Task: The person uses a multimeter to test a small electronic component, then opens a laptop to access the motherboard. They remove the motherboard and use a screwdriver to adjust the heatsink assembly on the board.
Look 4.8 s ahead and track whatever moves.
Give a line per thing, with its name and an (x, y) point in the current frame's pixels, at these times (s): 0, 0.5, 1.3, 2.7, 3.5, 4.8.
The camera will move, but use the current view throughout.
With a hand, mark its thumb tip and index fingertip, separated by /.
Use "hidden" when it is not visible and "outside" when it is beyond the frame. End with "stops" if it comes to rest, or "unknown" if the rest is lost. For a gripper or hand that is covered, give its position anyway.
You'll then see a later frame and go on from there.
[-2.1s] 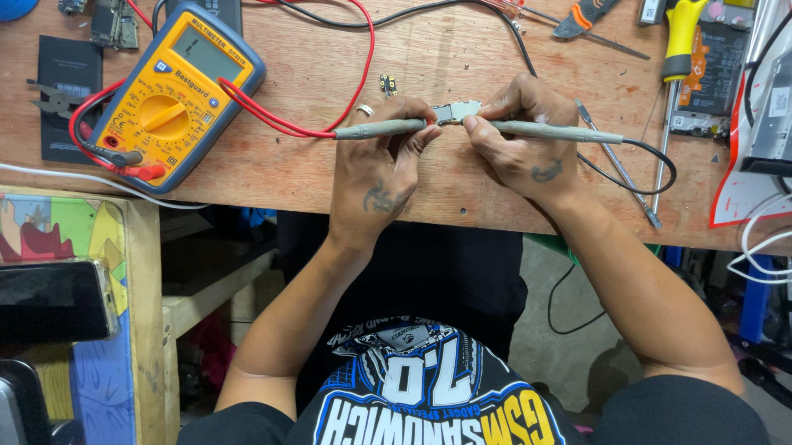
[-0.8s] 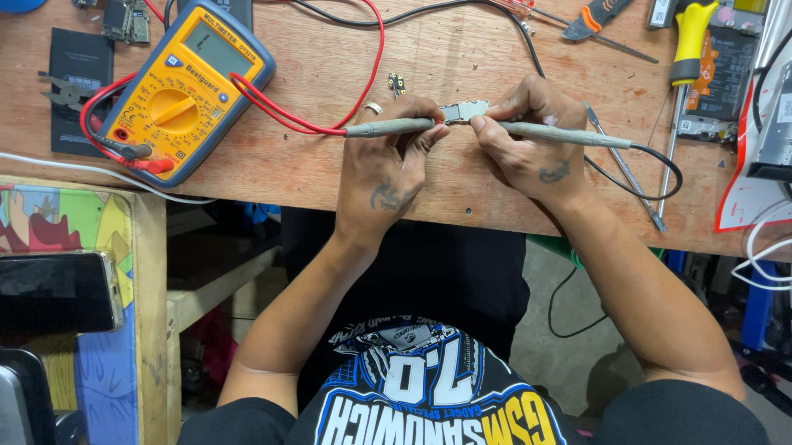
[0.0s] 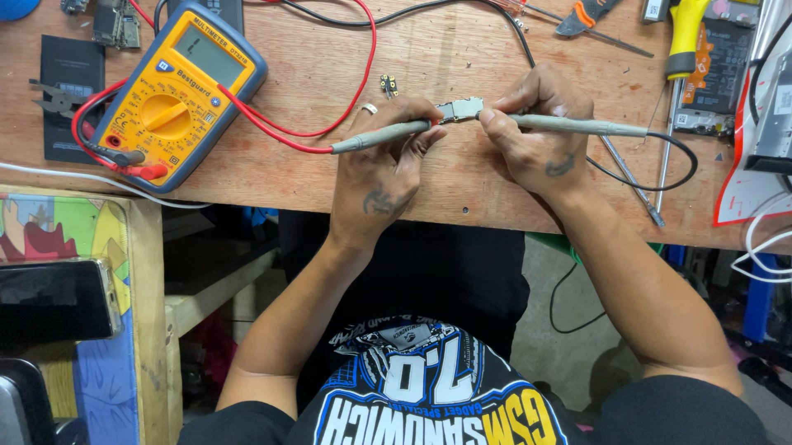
red multimeter probe with grey handle: (384, 135) (393, 137) (397, 125) stops

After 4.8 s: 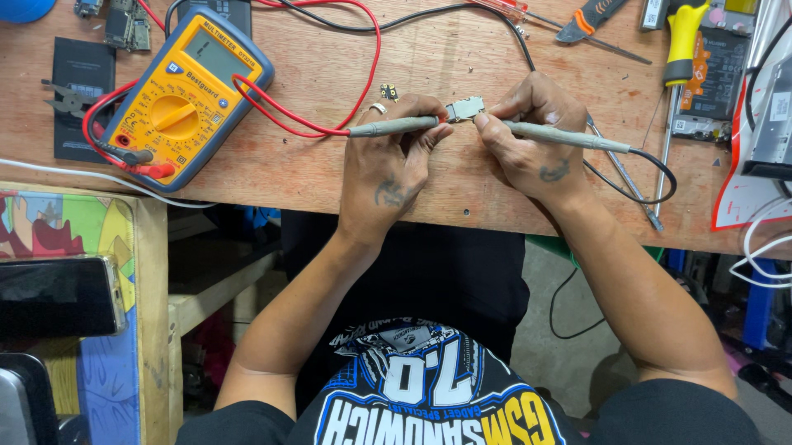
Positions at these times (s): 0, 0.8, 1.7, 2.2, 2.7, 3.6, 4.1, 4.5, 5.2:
red multimeter probe with grey handle: (397, 126) (388, 126) (367, 115) (371, 96) (388, 87) (369, 71) (335, 71) (347, 129) (398, 123)
black multimeter probe with grey handle: (557, 136) (565, 130) (524, 24) (524, 24) (524, 24) (524, 24) (507, 11) outside (372, 106)
small silver shielded phone board: (463, 110) (462, 109) (454, 119) (476, 110) outside outside stops
tiny black and gold circuit board: (389, 91) (389, 91) (389, 91) (371, 109) outside hidden hidden hidden hidden
left hand: (452, 126)/(444, 116) (450, 125)/(443, 113) (396, 88)/(381, 79) (375, 78)/(366, 69) (389, 76)/(376, 62) (368, 54)/(378, 59) (335, 56)/(364, 59) (355, 136)/(360, 154) (432, 163)/(437, 153)
right hand: (481, 115)/(502, 121) (485, 110)/(507, 113) (499, 82)/(499, 80) (506, 116)/(498, 93) (322, 39)/outside outside (538, 28)/(519, 2) outside (399, 141)/(396, 116)

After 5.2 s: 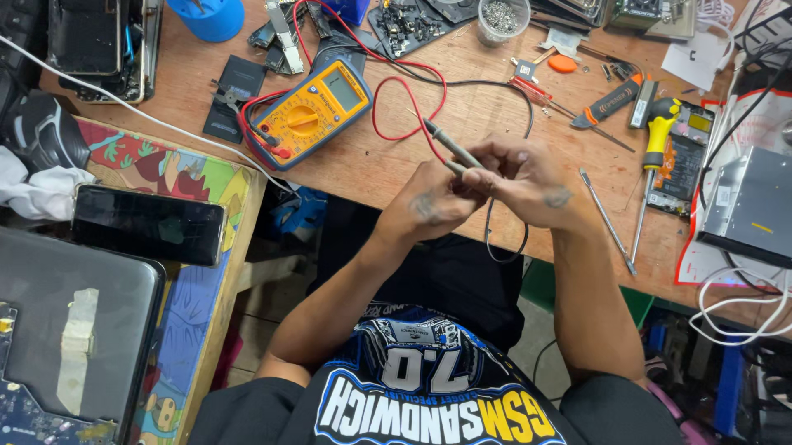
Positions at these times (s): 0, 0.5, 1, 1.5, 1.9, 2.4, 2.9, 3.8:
red multimeter probe with grey handle: (460, 169) (554, 110) hidden hidden hidden (578, 164) (578, 164) hidden
black multimeter probe with grey handle: (455, 148) (565, 102) (541, 129) hidden hidden hidden (560, 125) (560, 125)
yellow digital multimeter: (311, 115) (302, 105) (309, 106) (397, 160) (403, 51) (439, 148) (444, 60) (421, 48)
left hand: (487, 195)/(489, 191) (320, 136)/(250, 83) (326, 145)/(275, 96) (377, 210)/(329, 131) (381, 117)/(314, 24) (417, 198)/(391, 94) (455, 128)/(402, 64) (437, 115)/(366, 37)
right hand: (465, 177)/(462, 163) (549, 126)/(556, 119) (538, 140)/(553, 115) (560, 51)/(453, 35) (423, 128)/(433, 111) (514, 89)/(515, 78) (473, 166)/(467, 146) (469, 152)/(459, 126)

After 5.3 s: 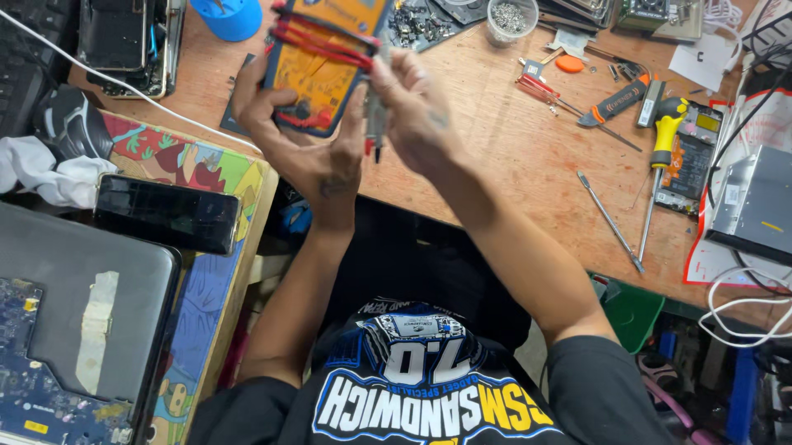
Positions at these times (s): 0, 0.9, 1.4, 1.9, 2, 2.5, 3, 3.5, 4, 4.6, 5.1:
red multimeter probe with grey handle: (370, 117) (293, 125) stops
black multimeter probe with grey handle: (381, 105) (302, 122) stops
yellow digital multimeter: (324, 56) (258, 88) (237, 79) stops
blue laptop motherboard: (31, 371) (31, 371) (31, 371) (31, 371) (31, 371) (31, 371) (31, 371) (31, 371) (31, 371) outside (90, 248)
yellow and black screwdriver: (661, 157) (661, 157) (661, 157) (677, 150) (677, 149) (706, 135) (637, 168) stops
thin metal pry tool: (610, 222) (610, 222) (603, 189) (644, 192) (643, 205) (627, 208) (607, 213) stops
orange and grey utility knife: (616, 101) (616, 101) (616, 101) (620, 95) (623, 93) (629, 82) (579, 94) stops
small red-handled screwdriver: (552, 98) (552, 98) (576, 98) (582, 106) (584, 106) (562, 99) (530, 88) stops
left hand: (360, 91)/(289, 87) (284, 91)/(232, 79) (551, 102)/(560, 91) (549, 97)/(560, 98) (552, 95)/(565, 94) (563, 84)/(581, 75) (458, 121)/(459, 109) (164, 318)/(143, 301) outside outside (73, 311)/(13, 293)
right hand: (379, 63)/(366, 62) (366, 115)/(365, 80) (594, 184)/(606, 174) (639, 171)/(647, 169) (643, 169)/(650, 167) (632, 158)/(643, 153) (459, 156)/(465, 142) (206, 260)/(188, 247) (11, 349)/outside (11, 308)/outside (173, 102)/(188, 99)

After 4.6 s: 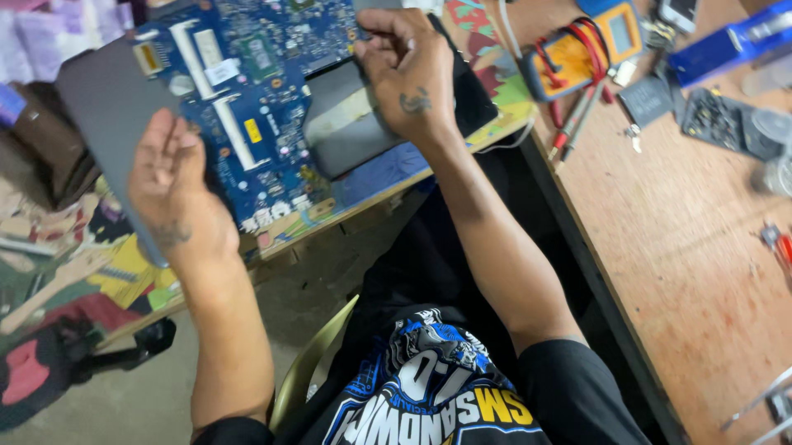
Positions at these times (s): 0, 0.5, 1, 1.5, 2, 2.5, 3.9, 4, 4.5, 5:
blue laptop motherboard: (254, 93) (451, 59) (524, 35) (527, 31) (568, 8) (539, 38) stops
grey HP laptop: (247, 117) (247, 117) (247, 117) (247, 117) (247, 117) (274, 87) (414, 42) (496, 54) (721, 238) (700, 266)
left hand: (189, 135)/(165, 111) (403, 82)/(390, 37) (523, 58)/(496, 18) (536, 58)/(502, 5) (430, 83)/(392, 32) (150, 163)/(119, 147) (219, 73)/(207, 47) (313, 55)/(303, 26) (614, 142)/(614, 116) (650, 168)/(652, 146)
right hand: (364, 45)/(369, 15) (591, 32)/(595, 39) outside outside (493, 5)/outside (392, 30)/(417, 19) (617, 9)/outside (701, 57)/(707, 47) outside outside

